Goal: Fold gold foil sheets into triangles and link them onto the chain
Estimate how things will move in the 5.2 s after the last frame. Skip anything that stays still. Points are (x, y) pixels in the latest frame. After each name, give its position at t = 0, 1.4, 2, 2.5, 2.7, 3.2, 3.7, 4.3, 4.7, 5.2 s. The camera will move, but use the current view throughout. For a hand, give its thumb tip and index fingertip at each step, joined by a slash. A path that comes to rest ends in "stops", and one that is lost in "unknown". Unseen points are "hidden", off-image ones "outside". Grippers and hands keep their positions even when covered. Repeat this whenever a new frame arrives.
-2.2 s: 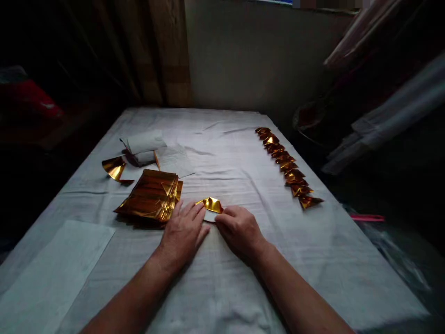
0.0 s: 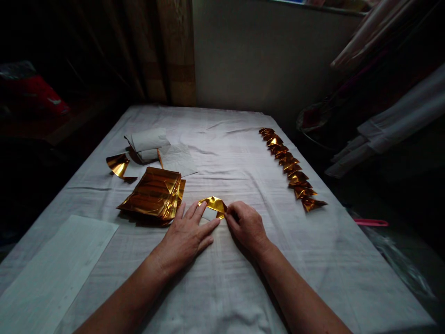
left hand: (214, 237)/(220, 220) (209, 216)/(207, 210) (204, 211)/(206, 210) (208, 215)/(208, 214) (208, 215)/(208, 215) (208, 208)/(205, 210) (207, 206)/(205, 210) (207, 207)/(204, 211) (211, 215)/(213, 209) (208, 221)/(211, 206)
right hand: (229, 212)/(229, 216) (217, 220)/(219, 216) (225, 215)/(221, 213) (228, 213)/(224, 214) (229, 213)/(225, 214) (229, 209)/(232, 214) (231, 207)/(230, 210) (217, 221)/(219, 200) (221, 222)/(225, 202) (222, 222)/(225, 201)

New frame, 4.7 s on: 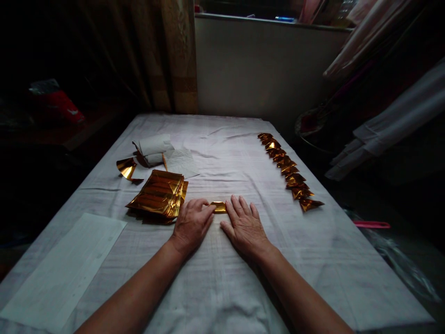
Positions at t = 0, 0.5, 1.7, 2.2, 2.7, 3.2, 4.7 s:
left hand: (212, 214)/(214, 208) (209, 220)/(212, 205) (209, 225)/(210, 212) (208, 224)/(210, 212) (210, 215)/(208, 213) (210, 204)/(205, 212) (217, 225)/(220, 212)
right hand: (221, 221)/(225, 202) (222, 221)/(225, 202) (219, 221)/(221, 202) (226, 226)/(226, 207) (227, 216)/(223, 207) (229, 202)/(230, 208) (230, 225)/(229, 205)

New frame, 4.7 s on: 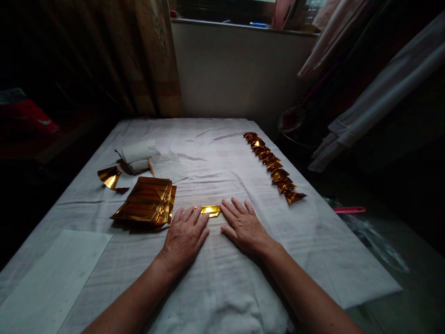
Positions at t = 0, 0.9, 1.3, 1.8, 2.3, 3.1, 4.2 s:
folded gold foil piece: (210, 212) (211, 211) (210, 211) (211, 207) (209, 168) (205, 170) (202, 174)
left hand: (208, 227)/(210, 214) (205, 214)/(202, 208) (204, 216)/(199, 212) (201, 206)/(200, 204) (199, 171)/(200, 171) (199, 173)/(199, 172) (195, 175)/(196, 174)
right hand: (221, 226)/(219, 207) (221, 218)/(218, 208) (222, 210)/(220, 208) (222, 204)/(222, 208) (214, 170)/(212, 168) (215, 169)/(210, 169) (212, 172)/(207, 171)

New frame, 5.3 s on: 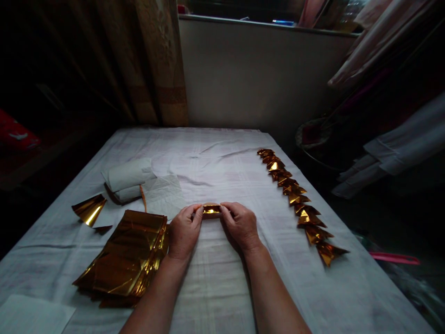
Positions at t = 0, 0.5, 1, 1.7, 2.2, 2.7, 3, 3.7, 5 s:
folded gold foil piece: (211, 210) (211, 211) (210, 212) (212, 212) (213, 210) (213, 209) (211, 209) (212, 206) (249, 153)
left hand: (201, 207)/(204, 207) (199, 208)/(201, 212) (197, 208)/(200, 212) (200, 210)/(203, 213) (203, 211)/(205, 217) (202, 210)/(206, 210) (199, 209)/(204, 210) (202, 209)/(204, 203) (200, 209)/(204, 207)
right hand: (223, 207)/(218, 207) (222, 206)/(218, 209) (220, 206)/(215, 211) (221, 206)/(216, 212) (221, 206)/(216, 212) (223, 207)/(216, 207) (221, 208)/(215, 209) (225, 206)/(221, 206) (253, 155)/(256, 149)

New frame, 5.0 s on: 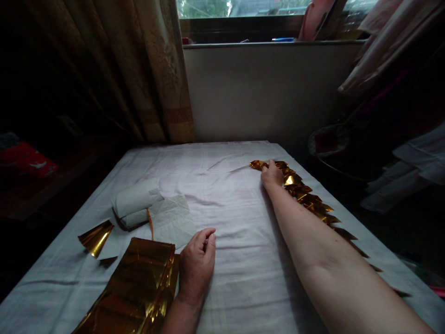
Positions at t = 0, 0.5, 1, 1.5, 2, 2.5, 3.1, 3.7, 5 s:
right hand: (265, 168)/(267, 161) (257, 175)/(256, 169) (254, 171)/(252, 169) (256, 171)/(257, 166) (250, 161)/(249, 158) (234, 161)/(237, 162) (256, 162)/(254, 158) (259, 161)/(257, 164) (244, 221)/(239, 216)

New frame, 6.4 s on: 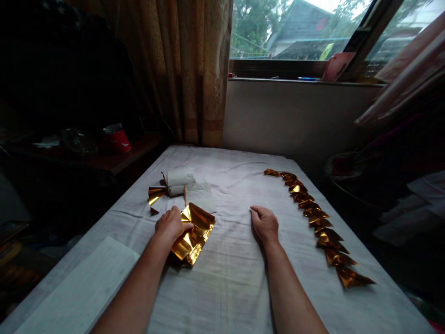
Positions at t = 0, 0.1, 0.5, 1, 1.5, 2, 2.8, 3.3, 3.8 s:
stack of gold foil sheets: (188, 235) (188, 235) (192, 231) (192, 205) stops
white-backed gold foil sheet: hidden hidden hidden hidden hidden (243, 226) (231, 224) stops
left hand: (190, 226)/(179, 215) (191, 225)/(179, 216) (195, 216)/(192, 211) (191, 195)/(188, 195) (204, 190)/(210, 186) (232, 234)/(248, 230) (223, 227)/(224, 209) (236, 246)/(238, 226) (234, 242)/(238, 227)
right hand: (254, 211)/(249, 208) (254, 211)/(250, 208) (254, 211)/(249, 209) (254, 211)/(249, 209) (250, 209)/(252, 197) (263, 228)/(254, 217) (242, 220)/(236, 217) (244, 218)/(243, 211) (242, 219)/(242, 218)

